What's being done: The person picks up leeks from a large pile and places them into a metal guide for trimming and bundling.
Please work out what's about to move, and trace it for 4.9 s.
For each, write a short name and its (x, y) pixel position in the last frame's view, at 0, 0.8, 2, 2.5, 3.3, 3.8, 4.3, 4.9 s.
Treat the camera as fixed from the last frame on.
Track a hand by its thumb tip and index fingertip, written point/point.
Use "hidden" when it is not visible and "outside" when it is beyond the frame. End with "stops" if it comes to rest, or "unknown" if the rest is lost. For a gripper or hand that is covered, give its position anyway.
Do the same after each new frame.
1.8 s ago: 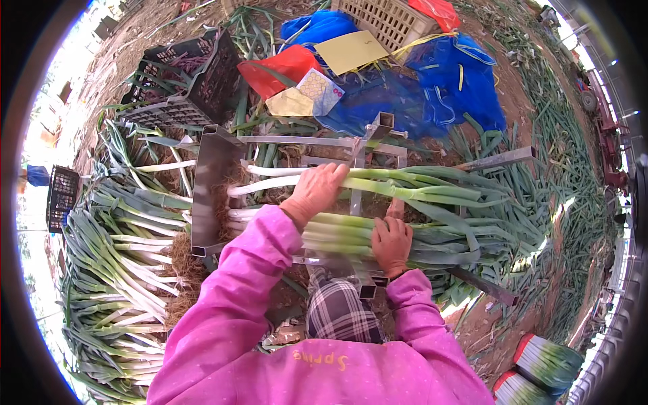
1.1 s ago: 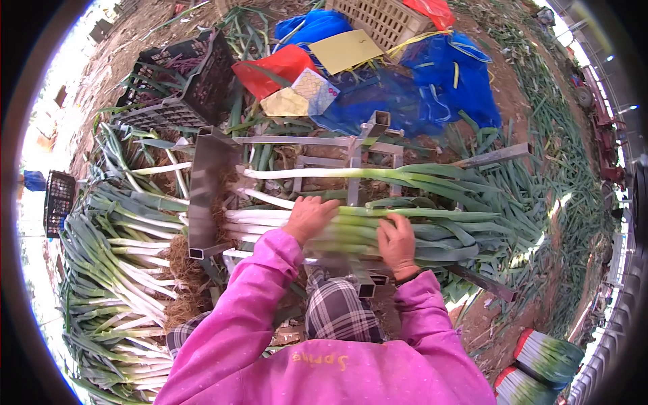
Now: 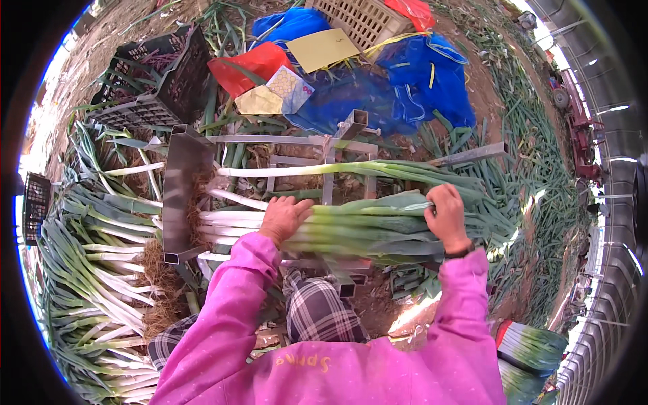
leek with a curved white stalk: (329, 211) (333, 209) (311, 209) (304, 210) (315, 211) stops
long leek with dark leaves: (339, 168) (339, 168) (339, 168) (339, 168) (342, 177) (321, 201) (310, 203) (311, 198)
left hand: (310, 210)/(309, 201) (315, 209)/(315, 201) (307, 204)/(302, 195) (230, 189)/(227, 194) (334, 181)/(335, 165) (314, 199)/(309, 196) (243, 191)/(239, 191) (242, 193)/(239, 194)
right hand: (431, 200)/(427, 195) (458, 213)/(458, 205) (350, 215)/(349, 199) (344, 212)/(345, 200) (346, 214)/(346, 204) (348, 214)/(352, 197) (347, 209)/(351, 196) (343, 217)/(351, 197)

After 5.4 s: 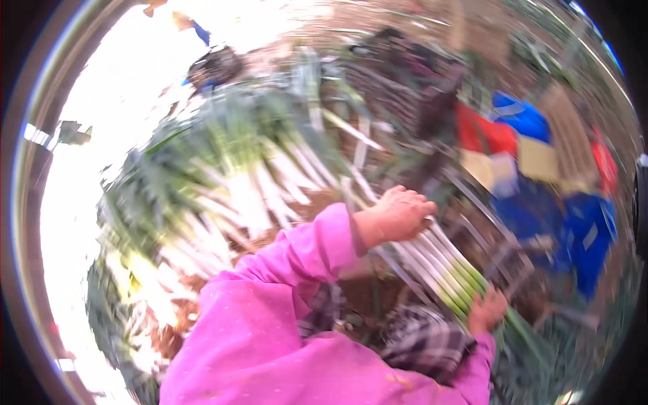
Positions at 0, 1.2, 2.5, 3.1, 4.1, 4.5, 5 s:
leek with broad leaves: hidden hidden (270, 159) (290, 157) (508, 257) (464, 257) (462, 259)
leek with long upright leaves: hidden (242, 173) (213, 177) stops
left hand: (418, 218)/(420, 210) (252, 200)/(249, 200) (309, 172)/(309, 172) (296, 158)/(294, 160) (496, 255)/(508, 244) (461, 257)/(465, 248) (458, 245)/(451, 242)

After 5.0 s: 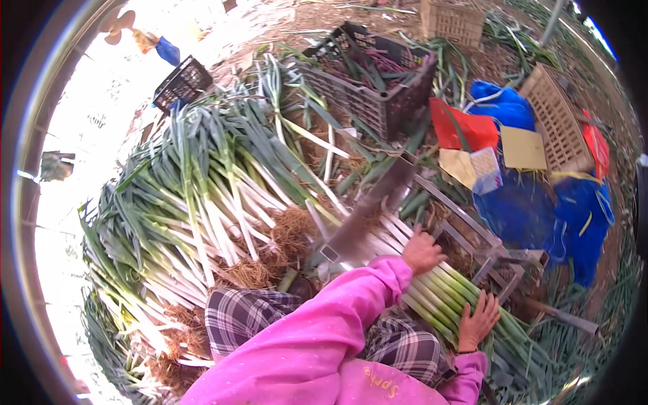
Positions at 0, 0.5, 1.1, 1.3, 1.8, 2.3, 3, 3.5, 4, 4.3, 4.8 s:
leek with a straight white stalk: (293, 127) (293, 127) (278, 124) (275, 126) (291, 166) (244, 161) hidden (466, 265) (449, 262) (444, 258) (444, 258)
left hand: (440, 255)/(433, 252) (392, 200)/(395, 192) (332, 159)/(336, 150) (334, 170)/(335, 164) (312, 202)/(304, 193) (245, 172)/(239, 170) unknown
right hand: (469, 302)/(483, 289) (473, 299)/(482, 291) (474, 309)/(483, 298) (473, 307)/(483, 297) (473, 303)/(483, 293) (466, 293)/(479, 284) (459, 280)/(471, 272) (459, 293)/(469, 284) (470, 289)/(483, 276) (465, 287)/(475, 275) (474, 290)/(483, 278)

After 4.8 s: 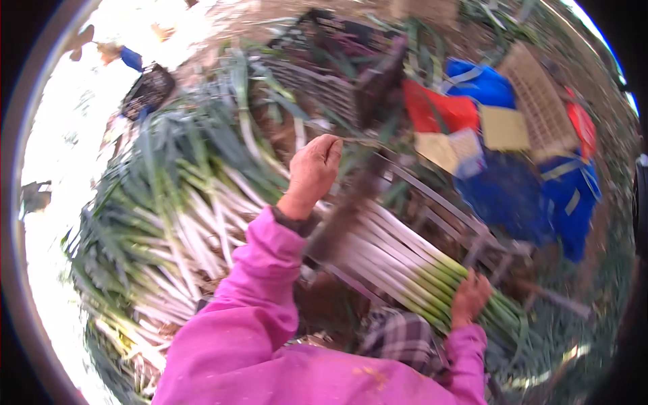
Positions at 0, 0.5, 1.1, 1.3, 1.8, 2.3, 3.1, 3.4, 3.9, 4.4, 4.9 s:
slender leek: (246, 124) (248, 127) (263, 124) (262, 149) (111, 100) hidden (444, 252) (436, 248) stops
leek with a pale green neck: hidden hidden hidden hidden hidden hidden hidden hidden hidden (266, 168) (275, 179)
left hand: (338, 150)/(336, 152) (271, 176)/(267, 168) (292, 170)/(294, 167) (264, 161)/(270, 164) (88, 103)/(85, 98) unknown
right hand: (464, 280)/(472, 268) (471, 287)/(479, 276) (475, 288)/(483, 278) (465, 283)/(473, 272) (461, 276)/(470, 265) (452, 266)/(461, 256) (453, 277)/(463, 267) (474, 270)/(481, 261) (459, 276)/(476, 263) (470, 277)/(482, 267) (473, 281)/(484, 270)

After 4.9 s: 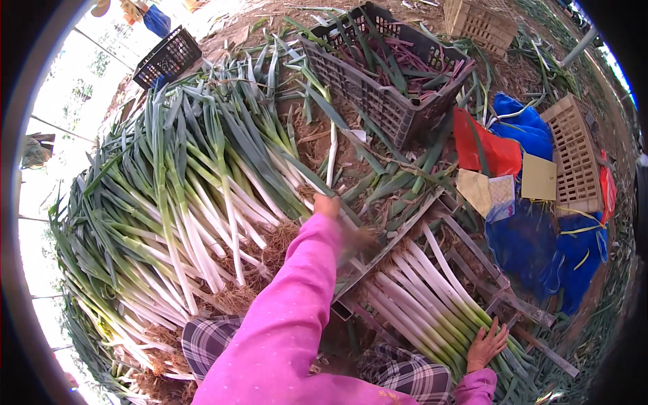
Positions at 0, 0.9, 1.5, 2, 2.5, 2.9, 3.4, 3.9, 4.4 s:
leek with a pale green neck: (302, 184) (342, 141) stops
long leek with brown roots: (278, 160) (293, 154) (290, 158) (100, 109) hidden (484, 317) (482, 287) stops
left hand: (333, 195)/(322, 194) (326, 183)/(312, 172) (304, 183)/(305, 185) (69, 123)/(72, 112) unknown

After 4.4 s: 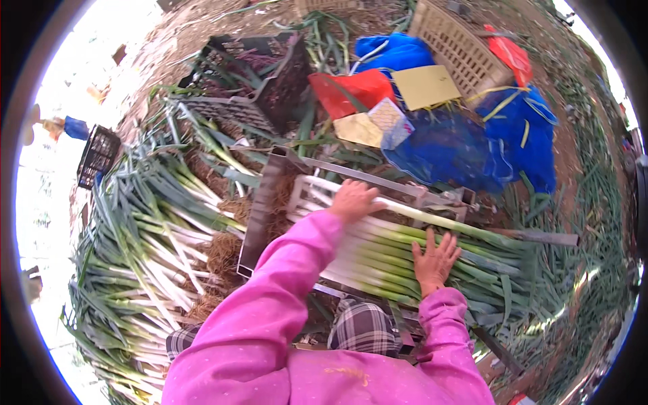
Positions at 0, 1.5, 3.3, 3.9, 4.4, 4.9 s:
leek with a thick white stalk: hidden hidden (134, 197) (459, 243) (404, 212) (411, 211)
left hand: (384, 203)/(373, 194) (354, 204)/(343, 178) (105, 295)/(133, 265) (352, 287)/(372, 256) (355, 198)/(362, 187) (395, 208)/(398, 196)
right hand: (415, 242)/(431, 227) (420, 236)/(439, 217) (415, 236)/(435, 216) (405, 232)/(427, 213) (404, 237)/(427, 219) (406, 239)/(430, 219)

